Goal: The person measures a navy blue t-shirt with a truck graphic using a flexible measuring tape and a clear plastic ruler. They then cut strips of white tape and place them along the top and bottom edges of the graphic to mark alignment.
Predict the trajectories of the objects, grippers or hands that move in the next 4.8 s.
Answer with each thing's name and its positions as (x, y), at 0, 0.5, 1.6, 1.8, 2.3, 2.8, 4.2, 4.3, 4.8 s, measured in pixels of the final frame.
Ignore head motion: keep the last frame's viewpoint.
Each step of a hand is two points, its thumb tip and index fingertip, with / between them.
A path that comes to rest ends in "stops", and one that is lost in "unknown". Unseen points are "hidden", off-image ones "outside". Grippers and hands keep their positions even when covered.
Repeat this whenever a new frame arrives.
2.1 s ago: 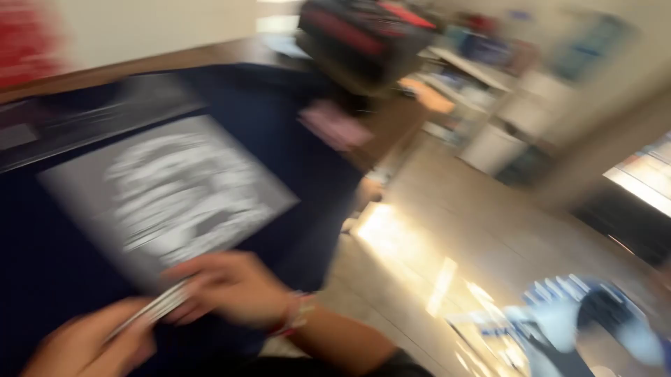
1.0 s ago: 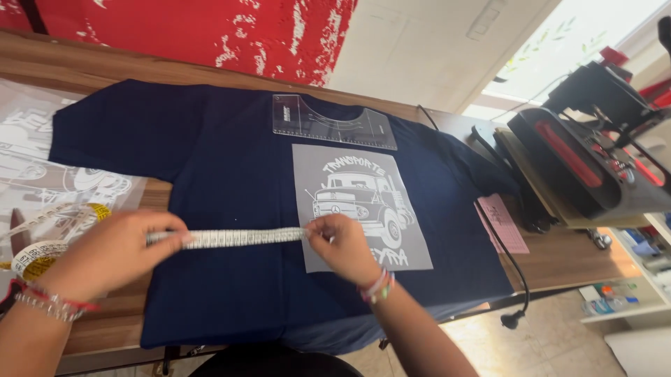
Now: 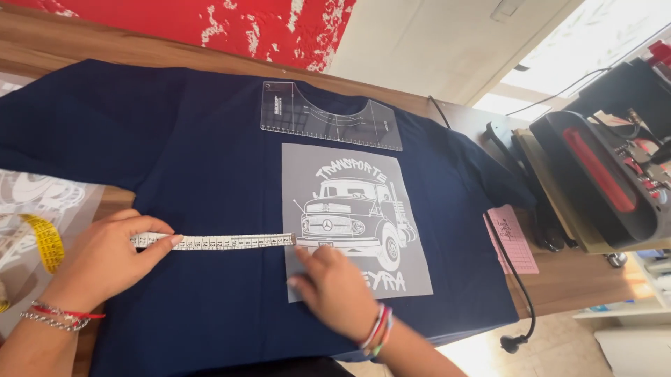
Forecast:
white and yellow measuring tape: (199, 243) (201, 238) (194, 239) (195, 238) (203, 236) (209, 227) (208, 227) (209, 226) (213, 218)
left hand: (170, 241)/(171, 239) (166, 233)/(164, 228) (172, 239)/(168, 232) (172, 240)/(166, 228) (170, 240)/(163, 224) (176, 227)/(167, 213) (140, 232)/(151, 221) (141, 231)/(152, 220) (150, 218)/(159, 209)
right hand: (293, 280)/(295, 245) (271, 290)/(291, 249) (270, 282)/(292, 240) (270, 281)/(292, 241) (271, 280)/(296, 237) (269, 278)/(298, 234) (270, 276)/(297, 233) (271, 275)/(297, 233) (270, 268)/(297, 226)

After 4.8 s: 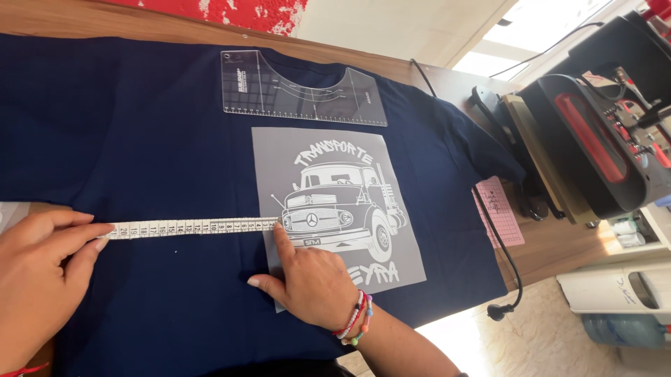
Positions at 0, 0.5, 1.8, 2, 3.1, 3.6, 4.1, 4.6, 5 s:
white and yellow measuring tape: (178, 227) (149, 237) (108, 246) (109, 245) (112, 249) (104, 254) (105, 256) (104, 253) (112, 249)
left hand: (99, 234)/(109, 222) (68, 259)/(104, 241) (46, 264)/(59, 262) (46, 262)/(61, 261) (49, 282)/(60, 266) (38, 276)/(54, 283) (48, 282)/(55, 289) (40, 268)/(54, 280) (52, 265)/(51, 269)
right hand: (252, 279)/(278, 225) (258, 275)/(282, 226) (260, 274)/(282, 223) (262, 274)/(284, 224) (260, 279)/(282, 228) (260, 279)/(283, 228) (262, 277)/(283, 227) (261, 276)/(282, 225) (281, 239)/(281, 231)

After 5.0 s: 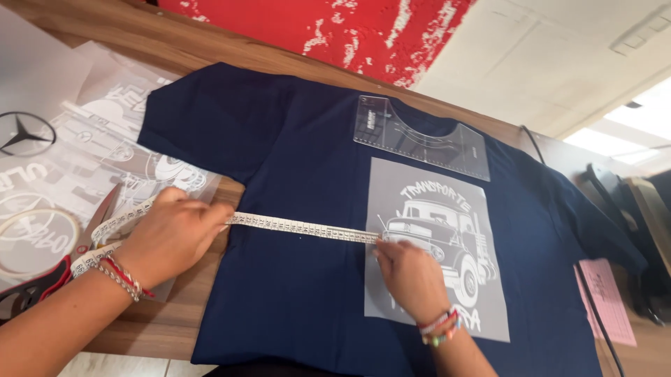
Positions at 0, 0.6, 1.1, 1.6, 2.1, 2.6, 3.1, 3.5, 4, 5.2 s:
white and yellow measuring tape: (257, 221) (266, 223) (275, 219) (400, 262) (475, 279) (508, 284) (502, 277) (510, 278) stops
left hand: (222, 220)/(220, 223) (228, 225)/(224, 219) (229, 221)/(222, 213) (379, 258)/(375, 251) (471, 282)/(464, 275) (487, 278)/(480, 279) (486, 271)/(478, 272) (488, 267)/(479, 272) (486, 266)/(478, 270) (480, 267)/(473, 272)
right hand: (377, 253)/(376, 247) (377, 248)/(385, 239) (383, 242)/(390, 242) (512, 288)/(511, 280) (568, 297)/(561, 286) (587, 300)/(586, 299) (586, 296)/(585, 294) (583, 293)/(580, 289) stops

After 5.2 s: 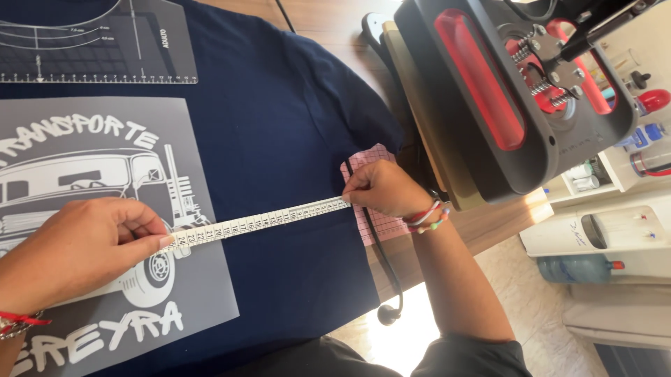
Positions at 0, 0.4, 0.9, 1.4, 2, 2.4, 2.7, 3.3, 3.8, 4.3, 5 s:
white and yellow measuring tape: (241, 225) (236, 226) (220, 230) (208, 235) (106, 267) (94, 312) (104, 296) (118, 248) (147, 238) (153, 235) (161, 232)
left hand: (162, 241)/(163, 248) (162, 241)/(161, 248) (172, 239)/(166, 246) (153, 253)/(159, 241) outside outside outside outside outside outside (9, 260)/outside
right hand: (348, 198)/(346, 202) (347, 199)/(355, 198) (353, 197)/(354, 180) (352, 200)/(355, 185) (353, 201)/(360, 187) (352, 202)/(357, 193) (349, 200)/(357, 191) (351, 200)/(355, 186) stops

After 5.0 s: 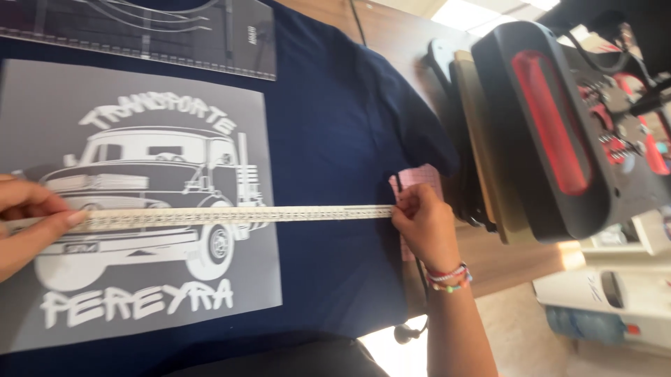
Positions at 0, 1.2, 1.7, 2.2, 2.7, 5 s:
white and yellow measuring tape: (215, 215) (208, 216) (210, 217) (216, 216) (180, 301) outside
left hand: (78, 216)/(67, 213) (81, 219)/(67, 219) (80, 220)/(67, 227) (79, 222)/(68, 230) (58, 367)/(80, 335) unknown
right hand: (397, 211)/(402, 199) (398, 212)/(400, 201) (398, 213)/(400, 203) (399, 213)/(402, 203) (413, 176)/(401, 166) (327, 313)/(361, 271)

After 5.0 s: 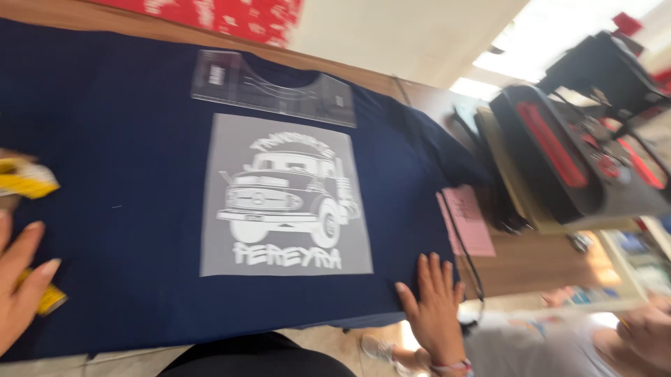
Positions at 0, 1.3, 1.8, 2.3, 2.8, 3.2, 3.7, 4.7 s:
right hand: (399, 287)/(422, 257) (349, 279)/(367, 240) (347, 278)/(355, 244) (347, 277)/(355, 244) (347, 277)/(353, 245) (348, 276)/(352, 245) (347, 276)/(351, 246) (363, 140)/(365, 131)

